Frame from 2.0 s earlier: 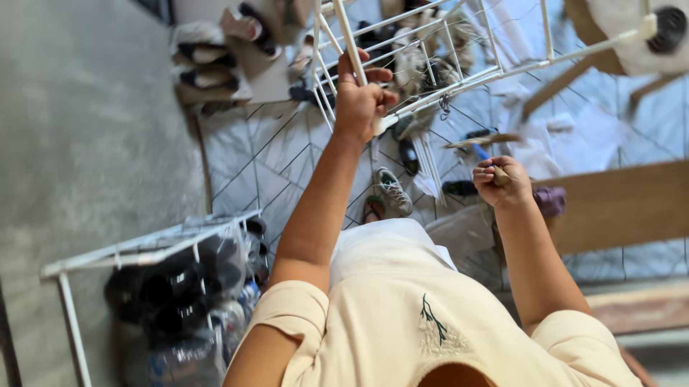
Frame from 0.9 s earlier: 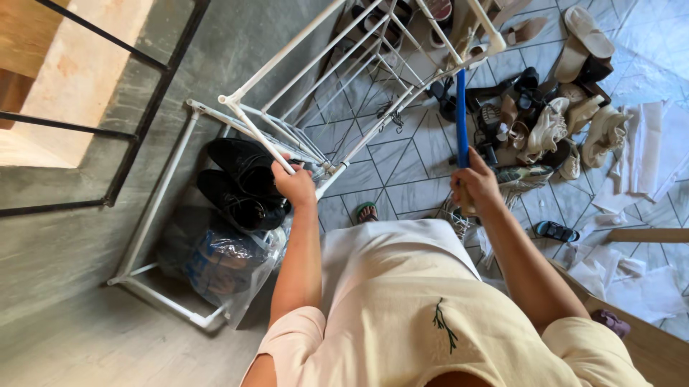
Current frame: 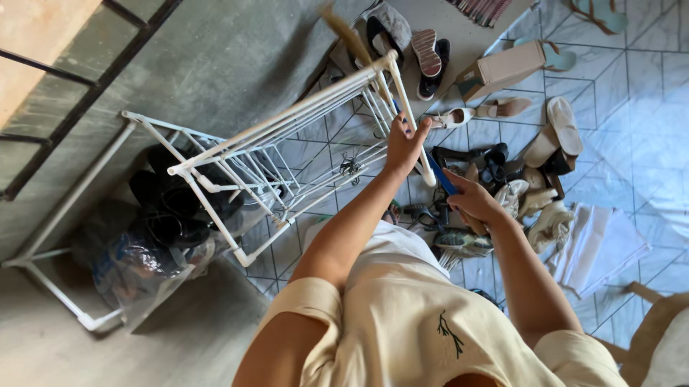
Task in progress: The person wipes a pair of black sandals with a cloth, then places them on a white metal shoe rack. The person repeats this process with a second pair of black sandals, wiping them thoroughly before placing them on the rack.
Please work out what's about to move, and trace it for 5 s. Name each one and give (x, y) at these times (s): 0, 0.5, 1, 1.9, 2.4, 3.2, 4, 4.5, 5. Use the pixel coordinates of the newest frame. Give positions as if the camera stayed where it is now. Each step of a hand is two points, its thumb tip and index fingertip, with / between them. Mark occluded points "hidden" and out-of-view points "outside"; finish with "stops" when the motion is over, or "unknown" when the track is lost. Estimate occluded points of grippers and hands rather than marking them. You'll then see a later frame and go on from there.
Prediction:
white metal shoe rack: (301, 156) (317, 160) (322, 147) (307, 138) (289, 142) (306, 132) (300, 124) (292, 115) (297, 115)
blue-handled broom: (401, 113) (413, 76) (402, 47) (395, 40) (390, 45) (328, 77) (342, 36) (343, 16) (340, 23)
left hand: (428, 123)/(404, 113) (416, 92)/(417, 102) (409, 99)/(417, 105) (345, 66)/(357, 71) (329, 40)/(342, 45) (236, 202)/(223, 211) (251, 216)/(263, 220) (239, 201)/(254, 205) (229, 192)/(244, 199)
right hand: (450, 202)/(444, 169) (479, 152)/(464, 129) (449, 99)/(440, 89) (425, 112)/(432, 96) (427, 111)/(433, 116) (394, 124)/(394, 119) (397, 75)/(400, 73) (377, 62)/(384, 58) (372, 62)/(380, 63)

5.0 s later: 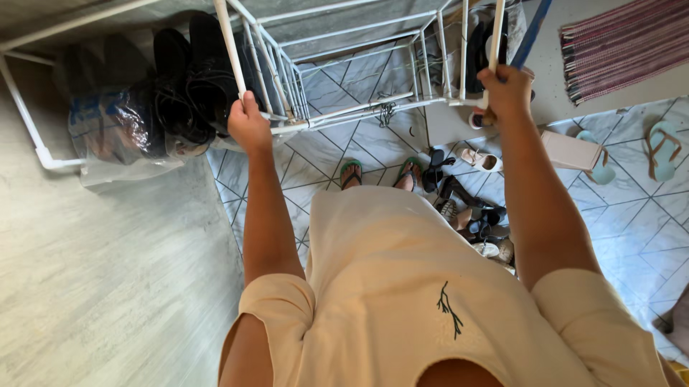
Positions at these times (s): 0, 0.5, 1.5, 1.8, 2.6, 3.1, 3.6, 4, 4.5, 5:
white metal shoe rack: (366, 65) (366, 72) (361, 68) (364, 70) (355, 59) (355, 59) (355, 59) (338, 69) (341, 63) (349, 55)
blue-handled broom: (536, 24) (539, 33) (547, 15) (543, 22) (567, 154) (584, 279) (524, 247) stops
left hand: (249, 94)/(258, 112) (248, 99)/(252, 113) (236, 116)/(229, 110) (260, 139)/(250, 141) (412, 136)/(397, 123) (388, 149)/(374, 137) (290, 156)/(287, 147) (283, 142)/(289, 137) (286, 124)/(297, 125) (296, 124)/(306, 126)
right hand: (481, 72)/(484, 78) (485, 73)/(486, 77) (484, 65)/(485, 72) (489, 58)/(488, 66) (501, 221)/(520, 214) (532, 249)/(538, 266) (347, 146)/(346, 142) (264, 135)/(267, 117) (280, 122)/(279, 111) (278, 124)/(278, 116)

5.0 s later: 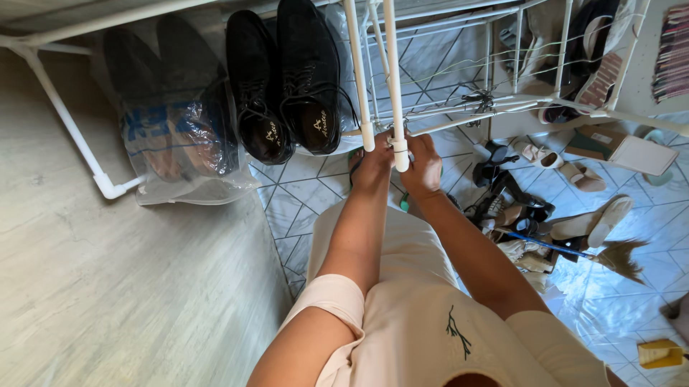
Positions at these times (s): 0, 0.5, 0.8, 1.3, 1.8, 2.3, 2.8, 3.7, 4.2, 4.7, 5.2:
white metal shoe rack: (495, 65) (490, 62) (497, 69) (499, 70) (485, 69) (474, 71) (485, 67) (487, 82) (442, 79) (426, 77) (431, 75)
left hand: (386, 124)/(396, 126) (387, 125)/(394, 127) (385, 125)/(390, 126) (383, 124)/(387, 124) (395, 110)/(397, 110) (386, 110)/(393, 113) (391, 117)/(398, 118) (389, 129)/(391, 130) (382, 135)/(384, 135) (383, 133)/(383, 139) (375, 127)/(377, 135)
right hand: (400, 148)/(403, 139) (387, 133)/(378, 125) (376, 120)/(375, 145) (410, 104)/(407, 136) (417, 104)/(398, 116) (388, 143)/(391, 133) (401, 140)/(404, 133) (469, 128)/(455, 129) (462, 139)/(447, 139) (391, 143)/(385, 137) (388, 143)/(381, 145)

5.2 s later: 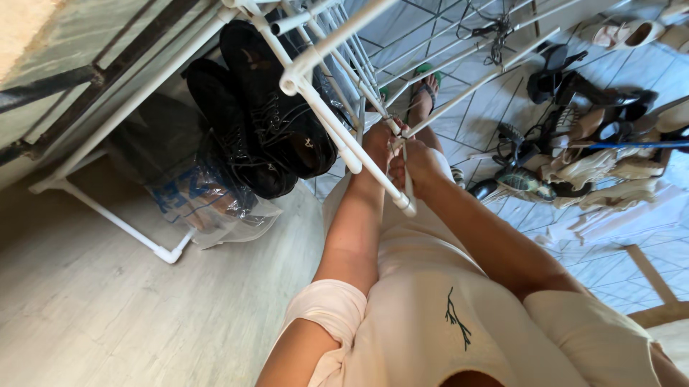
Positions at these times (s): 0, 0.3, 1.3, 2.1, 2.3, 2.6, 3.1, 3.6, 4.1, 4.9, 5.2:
white metal shoe rack: (431, 54) (425, 57) (562, 8) (507, 37) (499, 43) (529, 41) (533, 29) outside outside (627, 125) (627, 125)
left hand: (386, 118)/(391, 126) (384, 119)/(391, 127) (371, 108)/(384, 117) (367, 110)/(385, 119) (365, 113)/(385, 121) (359, 113)/(380, 120) (364, 107)/(376, 106) (374, 98)/(378, 102) (364, 98)/(369, 104) (371, 102)/(395, 104) (409, 106)/(408, 93)
right hand: (403, 142)/(395, 149) (402, 143)/(392, 154) (391, 146)/(386, 158) (388, 151)/(381, 147) (369, 143)/(364, 139) (364, 124)/(361, 133) (579, 67)/(612, 64) (648, 30)/(657, 12) (644, 15)/(648, 1) (485, 86)/(503, 74) (422, 111)/(433, 97)

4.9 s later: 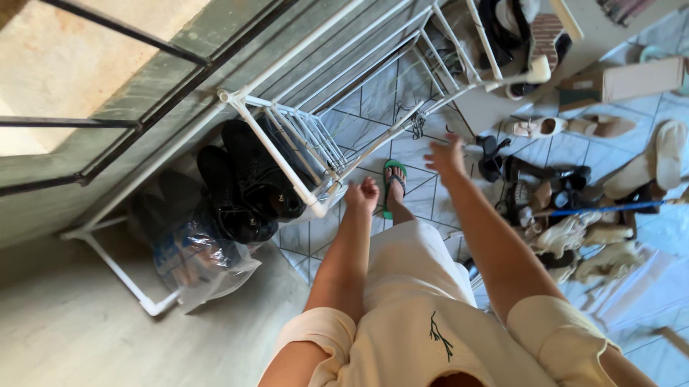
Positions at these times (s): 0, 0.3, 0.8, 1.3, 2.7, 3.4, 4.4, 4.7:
black wide-strap sandal: (490, 158) (490, 158) (490, 158) (490, 158) (490, 158) (490, 158) (490, 158) (462, 190)
black thin-strap sandal: (476, 205) (476, 205) (476, 205) (476, 205) (476, 205) (476, 205) (476, 205) (478, 247)
left hand: (350, 174)/(368, 171) (372, 167)/(370, 159) (347, 137)/(336, 100) (346, 141)/(341, 115) (478, 291)/(477, 306) (471, 262)/(467, 262) (470, 194)/(476, 182) (450, 188)/(460, 172)
right hand: (432, 145)/(445, 135) (385, 170)/(393, 160) (373, 191)/(379, 186) (354, 169)/(357, 165) (487, 300)/(496, 290) (482, 286)/(477, 284) (467, 254)/(470, 250) (471, 250)/(475, 248)

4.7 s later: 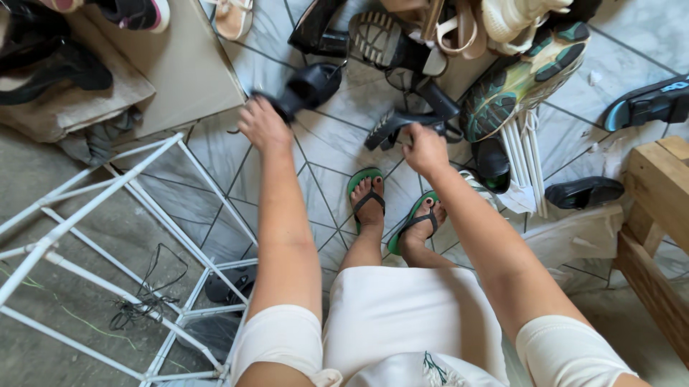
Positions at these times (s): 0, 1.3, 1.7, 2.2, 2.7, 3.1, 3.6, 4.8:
black wide-strap sandal: (298, 92) (405, 179) (545, 188) (558, 137) (611, 173) (608, 307) (631, 358) outside
black thin-strap sandal: (409, 126) (474, 170) (590, 275) (504, 244) (522, 247) (518, 295) (541, 321) (320, 324)
left hand: (285, 121)/(256, 96) (479, 339)/(445, 261) (599, 366)/(547, 260) (637, 297)/(576, 212) (630, 362)/(594, 270) outside/(658, 350) outside outside
right hand: (405, 146)/(408, 132) (508, 323)/(507, 330) outside outside outside outside outside outside

